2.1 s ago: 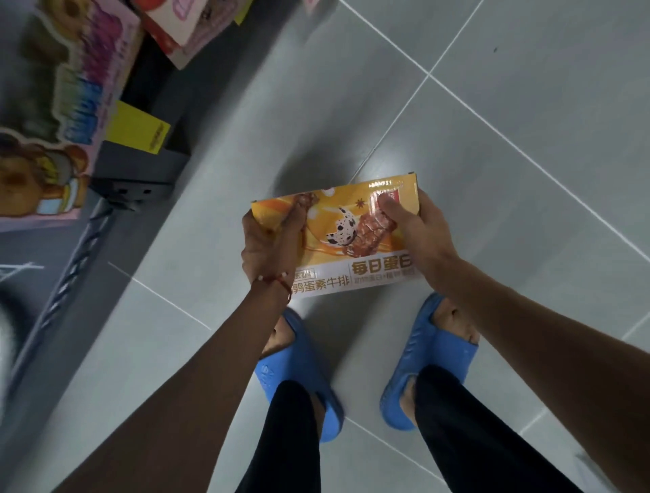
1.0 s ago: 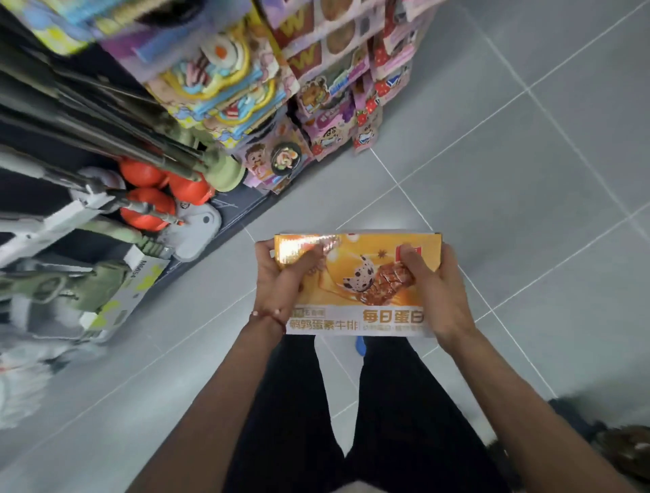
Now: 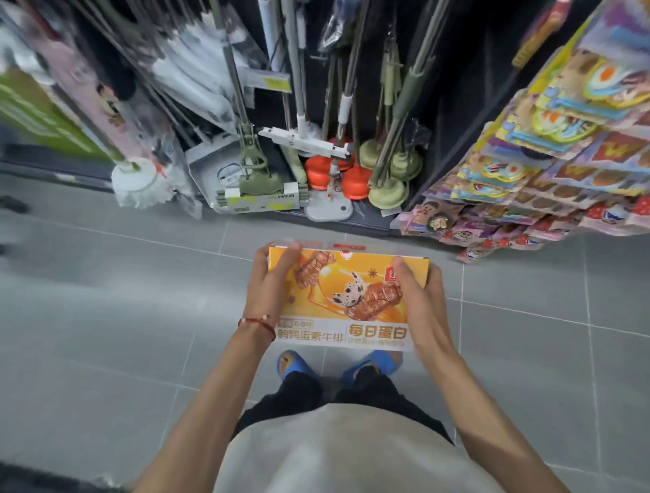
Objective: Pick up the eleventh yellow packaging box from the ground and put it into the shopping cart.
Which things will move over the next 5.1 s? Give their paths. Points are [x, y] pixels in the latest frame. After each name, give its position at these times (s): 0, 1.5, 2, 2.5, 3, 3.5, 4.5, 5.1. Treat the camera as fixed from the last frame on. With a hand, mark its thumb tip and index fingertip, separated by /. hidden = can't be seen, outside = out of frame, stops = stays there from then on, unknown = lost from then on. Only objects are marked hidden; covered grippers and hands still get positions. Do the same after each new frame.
yellow and white snack box: [347, 297] outside outside outside outside outside outside outside
left hand: [297, 246]/[289, 247] outside outside outside outside outside outside outside
right hand: [398, 257]/[404, 263] outside outside outside outside outside outside outside

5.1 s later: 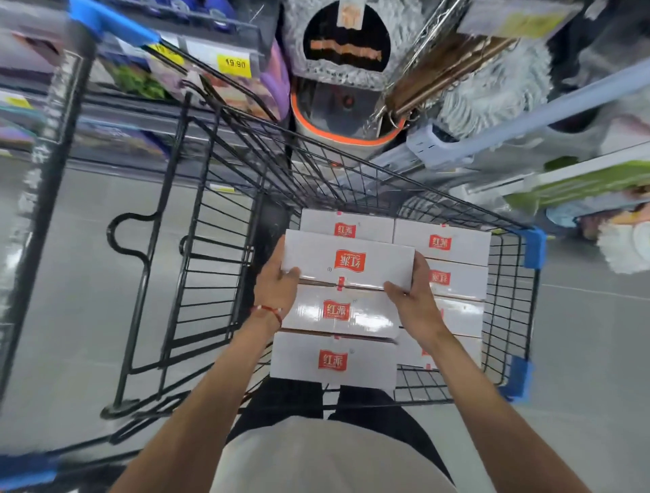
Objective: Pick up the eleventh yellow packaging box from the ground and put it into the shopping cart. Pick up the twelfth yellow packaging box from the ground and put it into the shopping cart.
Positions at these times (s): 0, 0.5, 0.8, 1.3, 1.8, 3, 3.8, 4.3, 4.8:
left hand: [296, 274]/[287, 239] [288, 285]/[291, 248] [297, 283]/[292, 245] [299, 303]/[273, 271] [396, 396]/[384, 348] outside outside outside outside
right hand: [387, 288]/[403, 254] [380, 290]/[397, 256] [380, 292]/[402, 259] [406, 324]/[411, 304] [457, 443]/[466, 425] outside outside outside outside

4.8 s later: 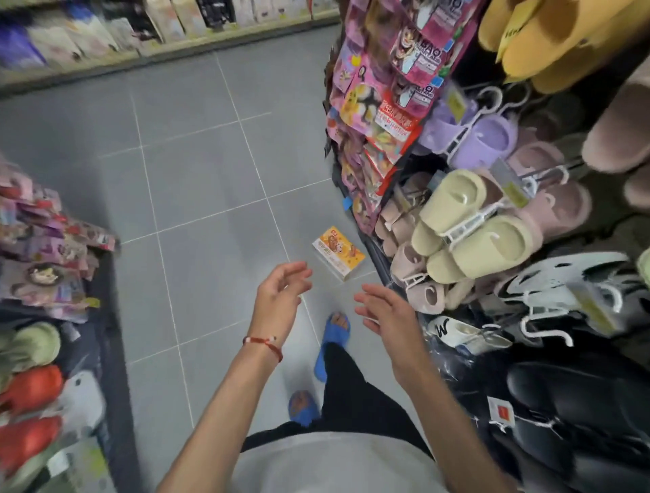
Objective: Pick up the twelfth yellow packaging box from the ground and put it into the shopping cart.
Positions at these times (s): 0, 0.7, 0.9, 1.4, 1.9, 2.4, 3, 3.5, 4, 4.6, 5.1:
yellow and white snack box: [338, 252] [338, 252] [338, 252] [338, 252] [338, 252] [339, 251] [335, 257] [315, 252] [297, 231] [287, 194] [289, 200]
left hand: [304, 281]/[309, 265] [285, 164]/[292, 159] [277, 164]/[286, 162] [283, 211]/[288, 210] [297, 241]/[296, 246] [321, 241]/[314, 241] [328, 242]/[323, 239] [306, 233]/[298, 231] [289, 189]/[276, 189] [273, 122]/[278, 136] [285, 117]/[296, 134]
right hand: [367, 302]/[361, 289] [334, 179]/[332, 171] [321, 185]/[320, 177] [317, 231]/[319, 224] [321, 267]/[322, 260] [346, 266]/[349, 269] [345, 261]/[348, 263] [334, 248]/[334, 255] [328, 220]/[321, 238] [327, 177]/[327, 186] [308, 197]/[313, 209]

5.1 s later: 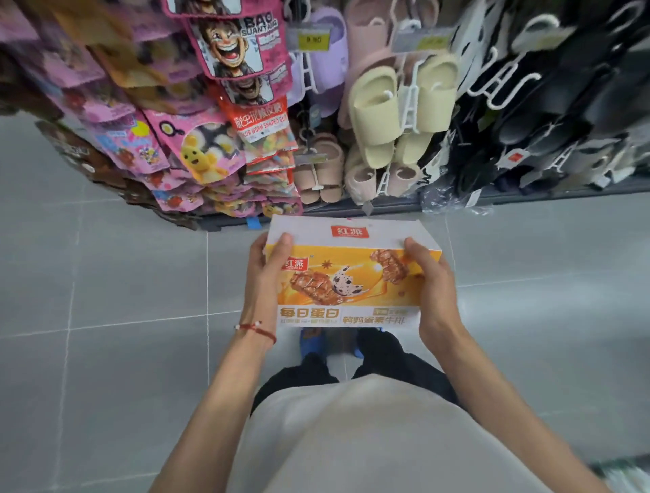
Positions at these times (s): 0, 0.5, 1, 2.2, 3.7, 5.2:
yellow and white snack box: [351, 272] [506, 295] outside outside outside outside
left hand: [294, 239]/[286, 236] [461, 259]/[447, 226] outside outside outside outside
right hand: [405, 243]/[403, 244] [556, 320]/[562, 306] outside outside outside outside

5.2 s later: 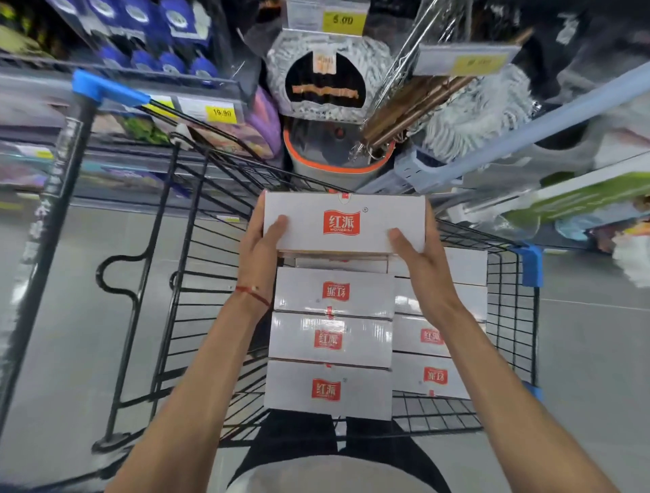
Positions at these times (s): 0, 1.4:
yellow and white snack box: [343, 224] [339, 248]
left hand: [284, 223]/[272, 199] [295, 273]/[289, 253]
right hand: [393, 231]/[417, 197] [386, 284]/[382, 273]

